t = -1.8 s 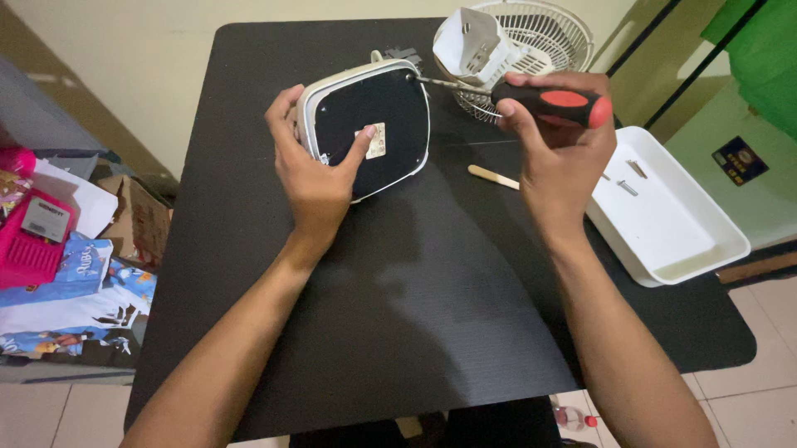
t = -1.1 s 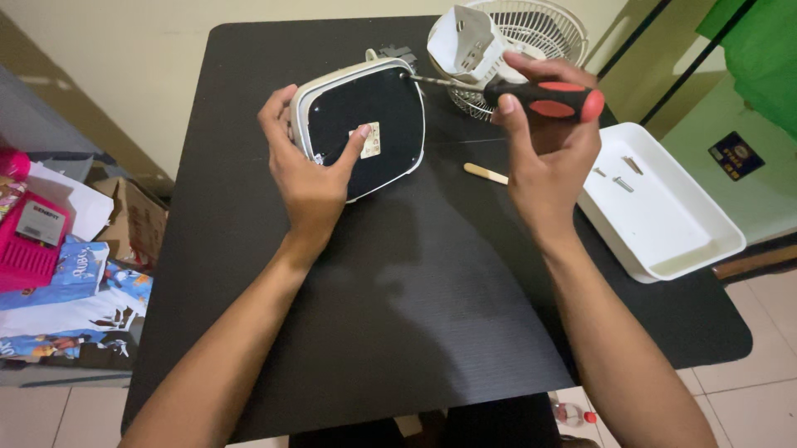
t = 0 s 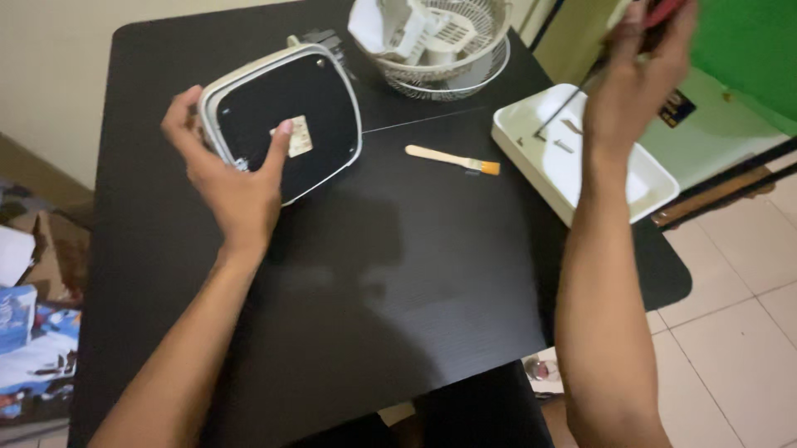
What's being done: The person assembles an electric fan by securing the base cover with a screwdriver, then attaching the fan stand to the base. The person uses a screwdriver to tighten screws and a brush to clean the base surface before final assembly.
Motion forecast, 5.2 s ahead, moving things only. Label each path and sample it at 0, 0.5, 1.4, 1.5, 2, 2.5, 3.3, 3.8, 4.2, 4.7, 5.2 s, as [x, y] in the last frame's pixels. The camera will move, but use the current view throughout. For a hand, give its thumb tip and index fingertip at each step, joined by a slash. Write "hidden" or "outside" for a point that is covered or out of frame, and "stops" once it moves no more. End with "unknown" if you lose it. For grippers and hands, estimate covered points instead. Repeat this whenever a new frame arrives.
red and black screwdriver: [604, 60] [580, 65] [552, 55] [509, 67] [436, 111] [428, 123] [420, 120] [418, 91] [368, 111] [340, 135] [338, 140]
white fan base with black cover: [284, 123] [288, 125] [265, 119] [265, 119] [265, 119] [265, 119] [265, 119] [265, 127] [272, 123] [275, 122] [278, 123]
small metal screw: [538, 136] [523, 143] [420, 138] [400, 155] hidden hidden hidden [292, 83] [241, 109] [224, 102] [228, 103]
left hand: [284, 132]/[199, 97] [289, 131]/[204, 102] [394, 191]/[380, 132] [395, 187]/[374, 127] [320, 142]/[314, 132] [316, 142]/[296, 143] [317, 142]/[278, 120] [202, 109]/[173, 102] [251, 133]/[184, 75] [256, 130]/[183, 69] [262, 133]/[190, 72]
right hand: [637, 10]/outside [598, 18]/outside [617, 16]/outside [561, 27]/outside [475, 77]/[461, 82] [464, 93]/[441, 107] [442, 88]/[425, 110] [461, 75]/[432, 78] [395, 123]/[420, 91] [358, 171]/[397, 131] [355, 177]/[394, 135]

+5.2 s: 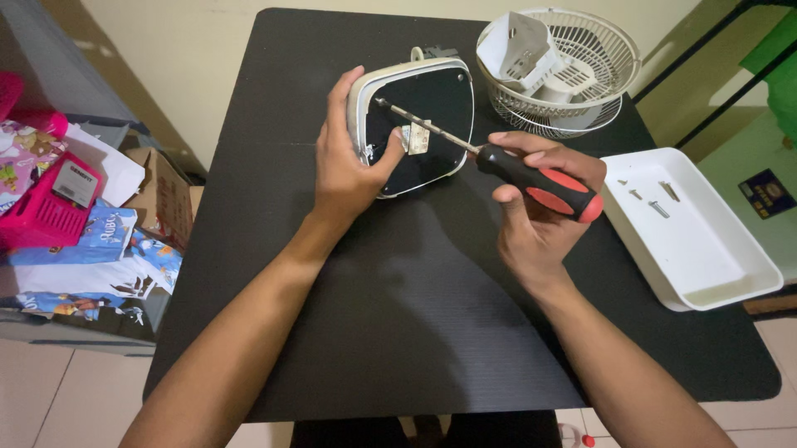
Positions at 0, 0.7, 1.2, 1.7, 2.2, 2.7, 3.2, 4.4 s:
red and black screwdriver: [487, 157] [494, 144] [494, 138] [485, 150] [488, 148] [477, 152] [476, 153] [470, 151]
right hand: [496, 194]/[540, 164] [506, 166]/[581, 152] [537, 167]/[582, 148] [559, 178]/[590, 140] [540, 190]/[596, 161] [526, 191]/[574, 171] [512, 191]/[561, 159] [500, 194]/[542, 164]

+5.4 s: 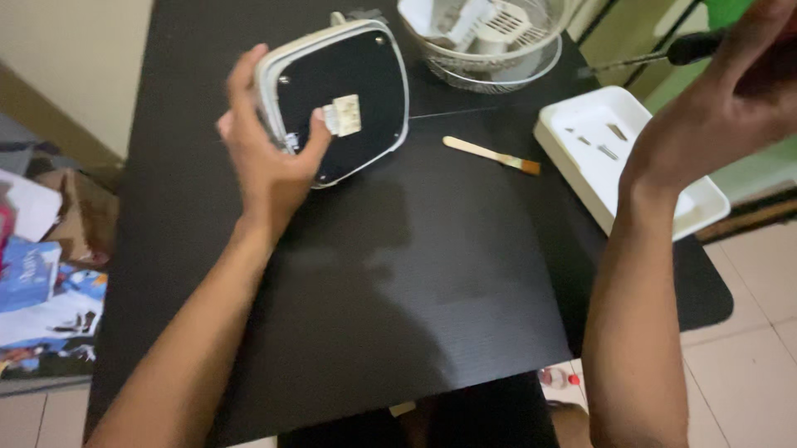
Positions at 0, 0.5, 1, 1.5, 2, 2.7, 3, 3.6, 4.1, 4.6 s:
red and black screwdriver: [679, 51] [679, 63] [657, 66] [685, 59] [572, 95] [534, 95] [546, 98] [549, 122] [523, 122] [514, 126]
small metal screw: [569, 129] [569, 129] [572, 127] [522, 107] [437, 156] [416, 144] [421, 149] [428, 158] [413, 139] [409, 140]
left hand: [320, 117]/[260, 57] [316, 130]/[259, 62] [342, 142]/[313, 84] [423, 169]/[428, 143] [442, 165]/[437, 135] [412, 150]/[410, 135] [420, 156]/[415, 136] [440, 174]/[437, 126] [410, 165]/[412, 103] [387, 152]/[396, 101]
right hand: [769, 18]/[730, 46] [739, 17]/[729, 55] [695, 16]/[693, 53] outside/[762, 37] [687, 44]/[629, 58] [622, 42]/[577, 60] [598, 59]/[569, 82] [592, 99]/[570, 113] [553, 120]/[553, 113] [541, 128]/[545, 118]

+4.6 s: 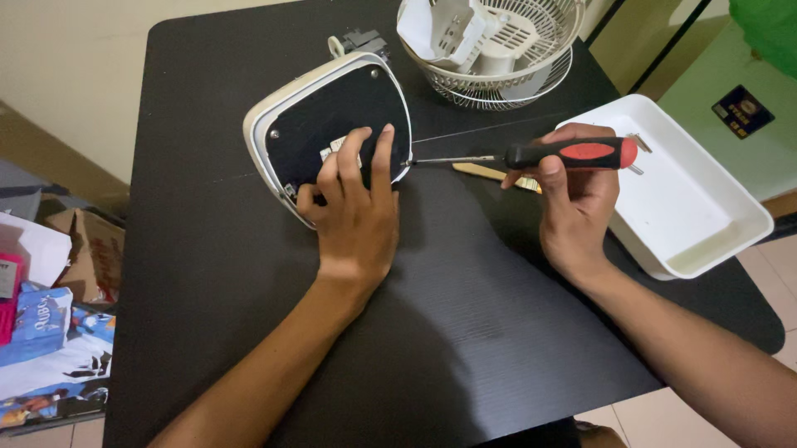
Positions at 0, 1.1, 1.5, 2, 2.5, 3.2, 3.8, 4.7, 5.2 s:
red and black screwdriver: [519, 157] [514, 156] [512, 155] [510, 171] stops
left hand: [384, 184]/[388, 133] [386, 186]/[382, 138] [380, 189]/[379, 142] [385, 191]/[381, 144] [382, 188]/[388, 157] [379, 187]/[389, 161] [377, 189]/[395, 170] stops
right hand: [549, 159]/[553, 145] [556, 157]/[586, 140] [555, 158]/[584, 129] [542, 155]/[551, 145] [565, 151]/[575, 162] [555, 156]/[564, 169] [558, 160]/[563, 167] [555, 158]/[564, 164] [557, 151]/[566, 158]

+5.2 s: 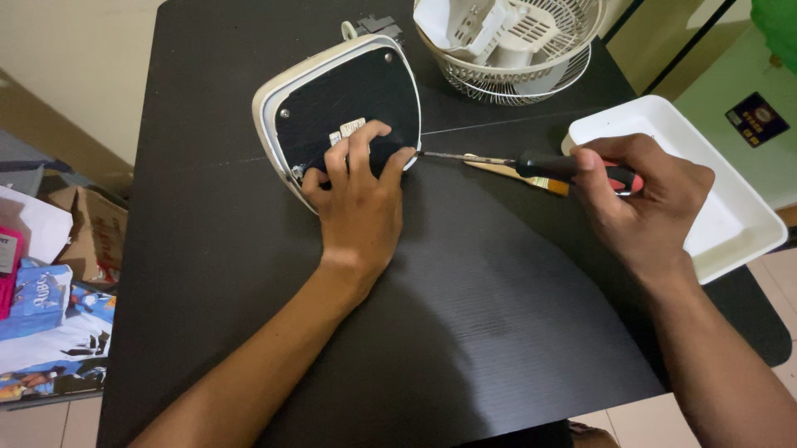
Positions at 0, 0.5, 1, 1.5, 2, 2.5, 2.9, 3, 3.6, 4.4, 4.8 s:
red and black screwdriver: [529, 165] [524, 168] [508, 187] [511, 190] [510, 181] [521, 170] [517, 176] [524, 170] [523, 169] [519, 170] [509, 171]
left hand: [394, 181]/[408, 160] [393, 178]/[408, 158] [394, 172]/[405, 152] [392, 173]/[402, 149] stops
right hand: [581, 147]/[589, 155] [573, 150]/[580, 156] [535, 210]/[551, 193] [523, 218]/[559, 172] [528, 204]/[562, 172] [554, 167]/[582, 137] [548, 171]/[544, 160] [558, 159]/[556, 154] [558, 159]/[559, 155] [533, 182]/[548, 157] [523, 192]/[553, 155]

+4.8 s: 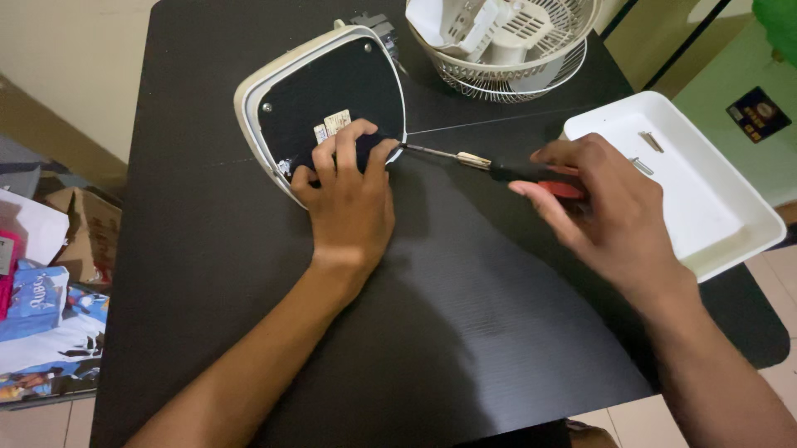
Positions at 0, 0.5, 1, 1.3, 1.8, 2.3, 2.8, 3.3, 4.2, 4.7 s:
red and black screwdriver: [502, 171] [497, 175] [493, 173] [493, 168] [496, 155] [490, 164] [492, 161] [490, 168] [701, 158] [626, 167]
right hand: [516, 191]/[545, 154] [517, 193]/[535, 164] [508, 212]/[531, 172] [516, 191]/[542, 171] [528, 178]/[550, 145] [527, 178]/[554, 137] [523, 188]/[564, 140] [515, 182]/[533, 159] [682, 97]/[694, 66] [598, 137]/[609, 105]

